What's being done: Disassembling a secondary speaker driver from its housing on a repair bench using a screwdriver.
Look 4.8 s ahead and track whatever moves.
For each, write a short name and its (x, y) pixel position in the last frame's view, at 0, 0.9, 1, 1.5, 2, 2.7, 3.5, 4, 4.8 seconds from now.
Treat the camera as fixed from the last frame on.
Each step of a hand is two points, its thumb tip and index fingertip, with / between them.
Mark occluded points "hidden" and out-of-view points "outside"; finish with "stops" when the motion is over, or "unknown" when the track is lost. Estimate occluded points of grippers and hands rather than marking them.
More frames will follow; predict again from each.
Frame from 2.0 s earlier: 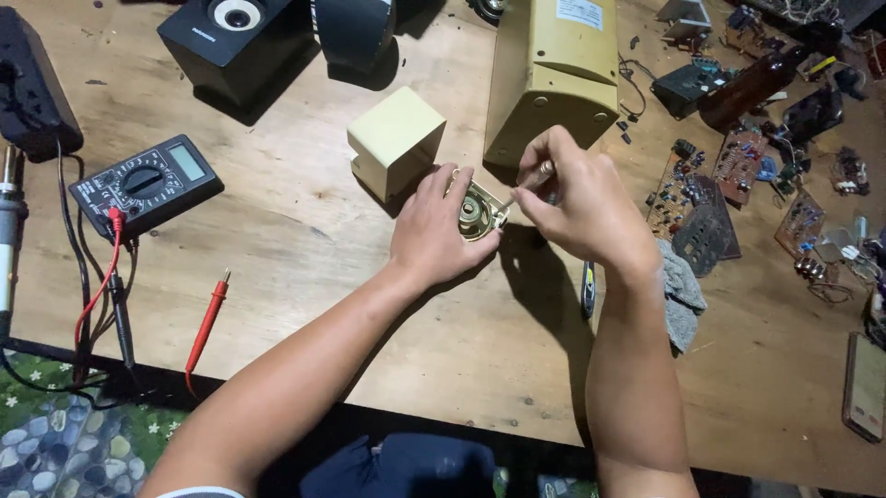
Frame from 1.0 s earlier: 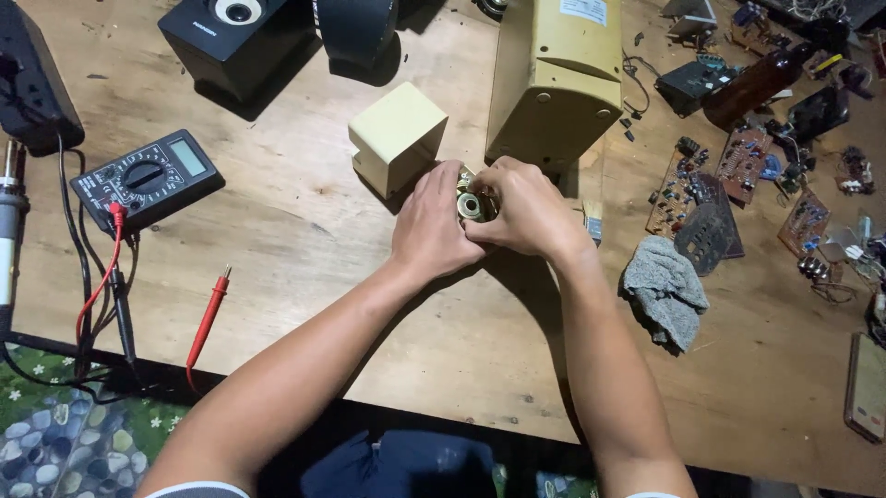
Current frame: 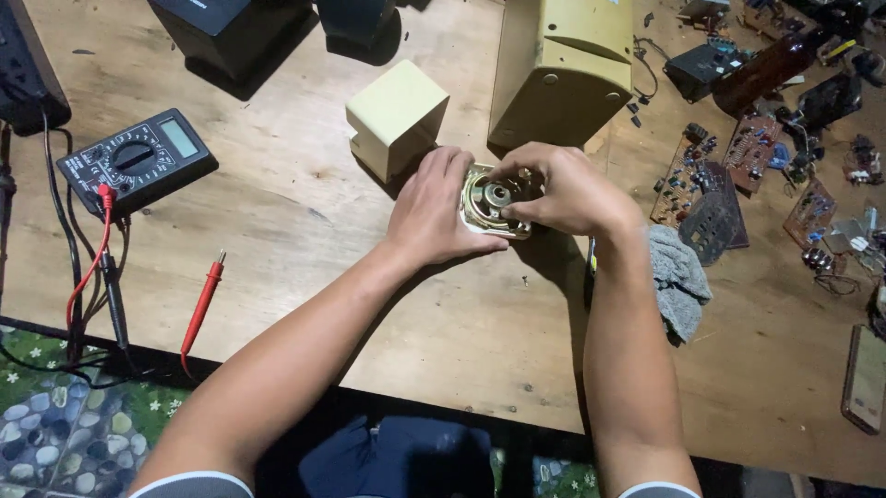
slim metal screwdriver: hidden (536, 141) (546, 159) (532, 167) (527, 161) (525, 161) (523, 167) (523, 168) (516, 168)
small speaker driver in cream front panel: (497, 198) (477, 197) (471, 194) (468, 187) stops
left hand: (503, 248)/(472, 164) (502, 238)/(474, 154) (499, 230)/(468, 152) (495, 220)/(460, 146) stops
right hand: (510, 217)/(496, 179) (521, 150)/(512, 147) (529, 131)/(525, 137) (531, 139)/(529, 150) (525, 136)/(524, 146) (527, 132)/(532, 140) (528, 143)/(544, 147) (525, 142)/(563, 150) (513, 138)/(541, 138)

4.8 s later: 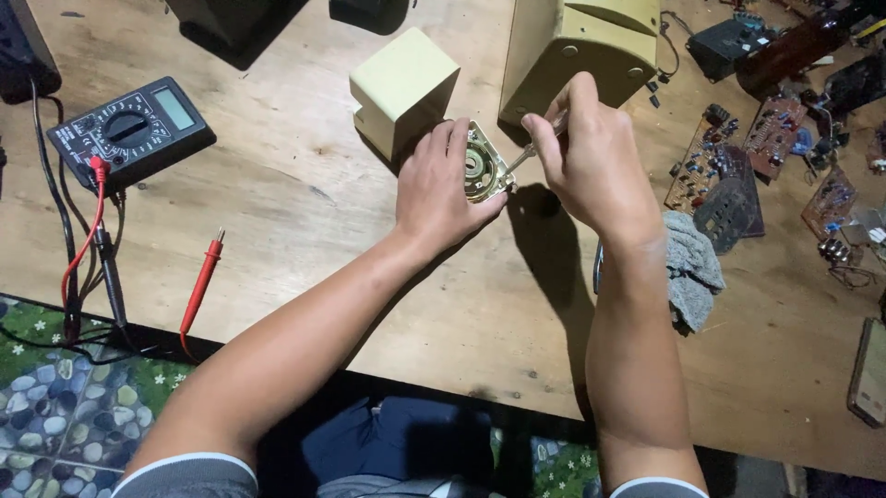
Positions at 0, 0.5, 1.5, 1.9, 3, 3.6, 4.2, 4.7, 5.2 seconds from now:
slim metal screwdriver: (530, 149) (532, 151) (534, 154) (537, 151) (532, 158) (538, 150) (537, 152) (540, 149) (559, 118)
right hand: (529, 117)/(559, 118) (532, 115)/(560, 123) (529, 148)/(543, 127) (529, 149)/(549, 127) (531, 149)/(539, 135) (539, 141)/(554, 129) (536, 139)/(548, 128) (540, 137)/(551, 127) (547, 96)/(550, 113)

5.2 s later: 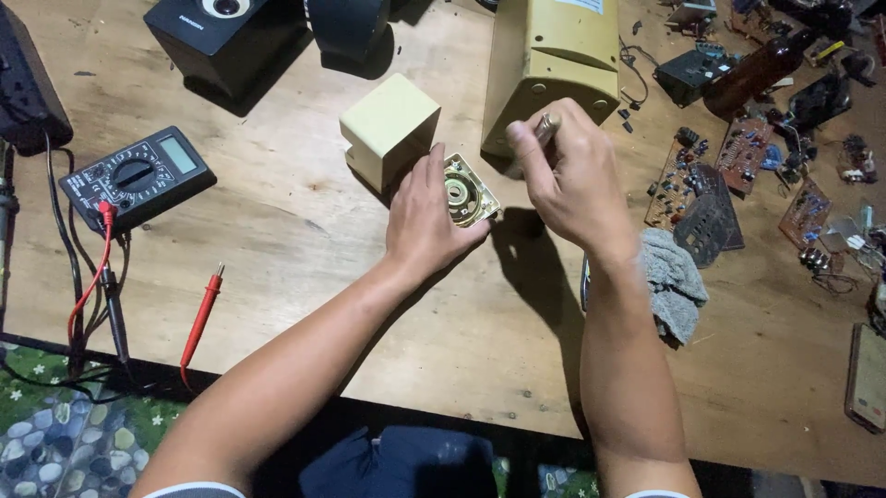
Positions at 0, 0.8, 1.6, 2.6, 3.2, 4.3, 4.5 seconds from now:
slim metal screwdriver: (532, 147) (465, 189) (480, 171) (528, 167) (484, 172) (532, 175) (532, 173)
left hand: (481, 224)/(439, 142) (449, 220)/(439, 146) (471, 221)/(434, 144) (497, 225)/(450, 150) (474, 235)/(443, 145) (483, 232)/(475, 165) (484, 237)/(466, 167)
right hand: (519, 128)/(523, 142) (465, 213)/(462, 187) (469, 199)/(478, 172) (528, 144)/(525, 148) (492, 193)/(479, 182) (527, 152)/(532, 162) (528, 149)/(535, 159)

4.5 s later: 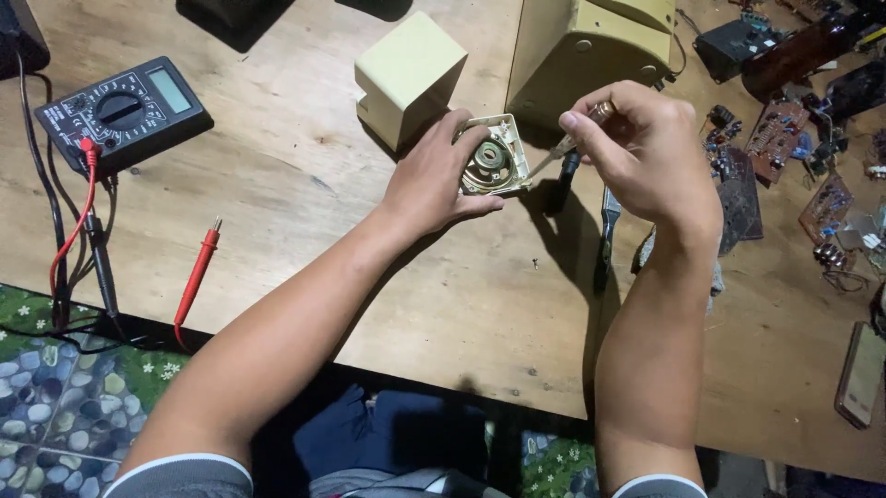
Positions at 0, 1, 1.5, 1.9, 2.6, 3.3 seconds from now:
left hand: (500, 210)/(489, 132) (501, 208)/(487, 130) (501, 209)/(486, 130) (501, 208)/(487, 131) (501, 209)/(486, 130) (482, 206)/(485, 123)
right hand: (566, 117)/(571, 129) (559, 105)/(585, 118) (544, 133)/(573, 125) (555, 123)/(586, 117) (552, 133)/(571, 115) (489, 174)/(489, 155)

